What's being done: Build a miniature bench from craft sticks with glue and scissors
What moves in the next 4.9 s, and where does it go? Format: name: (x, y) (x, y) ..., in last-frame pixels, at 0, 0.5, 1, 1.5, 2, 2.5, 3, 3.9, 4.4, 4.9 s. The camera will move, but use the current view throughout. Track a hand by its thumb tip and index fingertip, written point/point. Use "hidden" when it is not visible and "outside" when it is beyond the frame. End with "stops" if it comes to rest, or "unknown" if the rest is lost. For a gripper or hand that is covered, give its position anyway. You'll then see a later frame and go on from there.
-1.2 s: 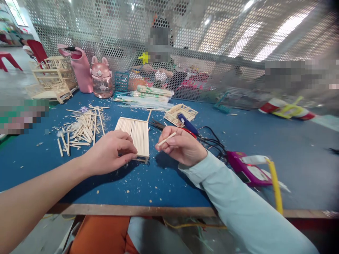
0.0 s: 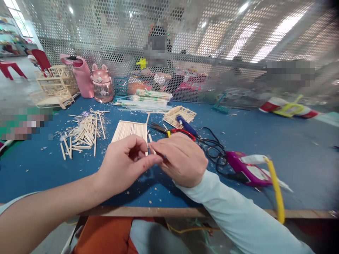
short wooden stick: (151, 143) (155, 141) (150, 153) (150, 151) stops
left hand: (158, 155)/(148, 156) (142, 149)/(139, 152) (141, 156)/(141, 157) (141, 155)/(141, 157) (141, 156)/(141, 158) (141, 156)/(141, 157) (140, 156)/(141, 158) (140, 156)/(141, 158) (139, 156)/(141, 158) (136, 146)/(138, 145)
right hand: (150, 153)/(147, 150) (153, 142)/(151, 144) (149, 149)/(153, 155) (148, 149)/(153, 154) (149, 149)/(154, 155) (148, 149)/(153, 154) (149, 152)/(149, 147) (157, 147)/(149, 149) (157, 146)/(149, 148) (165, 142)/(160, 128)

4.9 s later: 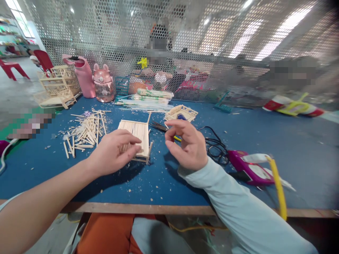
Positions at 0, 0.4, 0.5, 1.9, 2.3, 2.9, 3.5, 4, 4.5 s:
craft-stick bench platform: (132, 140) (132, 140) (132, 140) (140, 151) stops
short wooden stick: (150, 150) (150, 150) (151, 148) (157, 128) stops
left hand: (138, 145)/(140, 144) (121, 127)/(116, 118) (123, 129)/(114, 118) (105, 117)/(102, 124) (107, 107)/(107, 110) (109, 127)/(114, 124) (118, 127)/(119, 126) (119, 127)/(120, 128) (120, 127)/(120, 130)
right hand: (166, 140)/(161, 127) (148, 169)/(162, 162) (147, 161)/(154, 158) (158, 131)/(155, 128) (158, 126)/(157, 129) (157, 125)/(157, 129) (161, 124)/(161, 120) (158, 125)/(158, 123) (161, 127)/(156, 125)

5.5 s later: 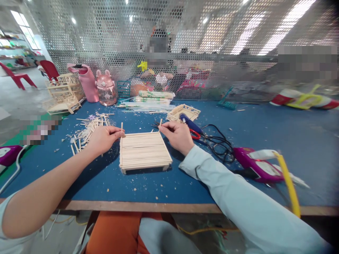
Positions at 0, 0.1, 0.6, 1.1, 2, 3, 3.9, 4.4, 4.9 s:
long wooden stick: hidden hidden hidden hidden hidden hidden (76, 109) (122, 119) (145, 117)
left hand: (124, 132)/(124, 134) (123, 132)/(124, 134) (124, 133)/(124, 133) (123, 137)/(123, 132) (126, 136)/(126, 132) (102, 123)/(106, 113) (93, 120)/(90, 125) (144, 121)/(143, 121) (116, 114)/(119, 114)
right hand: (159, 127)/(159, 131) (160, 127)/(159, 131) (159, 128)/(159, 131) (167, 130)/(162, 127) (165, 138)/(158, 130) (167, 132)/(163, 125) (170, 125)/(169, 119) (160, 127)/(150, 124) (172, 117)/(166, 117)

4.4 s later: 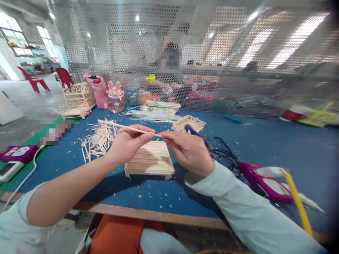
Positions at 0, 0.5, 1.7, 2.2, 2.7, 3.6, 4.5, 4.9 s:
long wooden stick: (132, 129) (151, 127) (148, 129) (149, 129) (156, 133) (151, 137) (168, 148) (187, 184)
blue-handled cutting pliers: hidden (180, 154) hidden hidden hidden (186, 162) (212, 116) (205, 143)
left hand: (153, 132)/(151, 131) (126, 122)/(128, 122) (130, 129)/(130, 128) (131, 129)/(130, 129) (152, 138)/(157, 127) (148, 140)/(149, 141) (161, 149)/(163, 157) (181, 179)/(173, 193)
right hand: (167, 138)/(157, 135) (177, 128)/(172, 128) (173, 130)/(169, 130) (171, 130)/(168, 131) (171, 133)/(165, 133) (180, 152)/(188, 158) (249, 145)/(236, 149) (201, 185)/(180, 154)

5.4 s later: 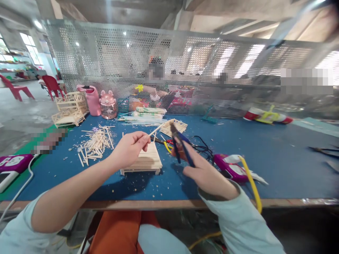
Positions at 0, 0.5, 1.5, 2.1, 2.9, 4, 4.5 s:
long wooden stick: (150, 134) (150, 142) hidden (150, 131) (139, 130) stops
blue-handled cutting pliers: (177, 139) (160, 149) (183, 156) (167, 159) stops
left hand: (149, 136)/(148, 148) (150, 140)/(147, 153) (147, 139)/(148, 144) (141, 131)/(147, 113) (120, 126)/(122, 127) (123, 131)/(124, 131) (120, 131)/(124, 130)
right hand: (185, 167)/(174, 136) (173, 171)/(157, 143) (183, 170)/(173, 155) (165, 138)/(159, 130) (157, 131)/(154, 132) stops

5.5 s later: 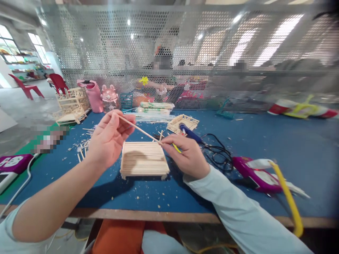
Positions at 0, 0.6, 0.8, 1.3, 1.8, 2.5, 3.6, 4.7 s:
long wooden stick: (139, 129) (143, 137) (145, 138) (161, 174) (141, 138) (142, 144) (142, 148) hidden
blue-handled cutting pliers: hidden (189, 161) (202, 143) (174, 147) (159, 146) (157, 151) (155, 152) (188, 146)
left hand: (118, 111)/(128, 116) (144, 138)/(148, 139) (146, 141)/(150, 145) (160, 174)/(157, 185) (140, 140)/(145, 145) (143, 147)/(146, 155) (143, 150)/(144, 160) (143, 143)/(146, 153)
right hand: (162, 144)/(158, 147) (193, 167)/(192, 169) (203, 158)/(206, 161) (169, 196)/(152, 150) (174, 165)/(158, 135) (171, 168)/(154, 139) (167, 168)/(151, 142) (190, 176)/(170, 151)

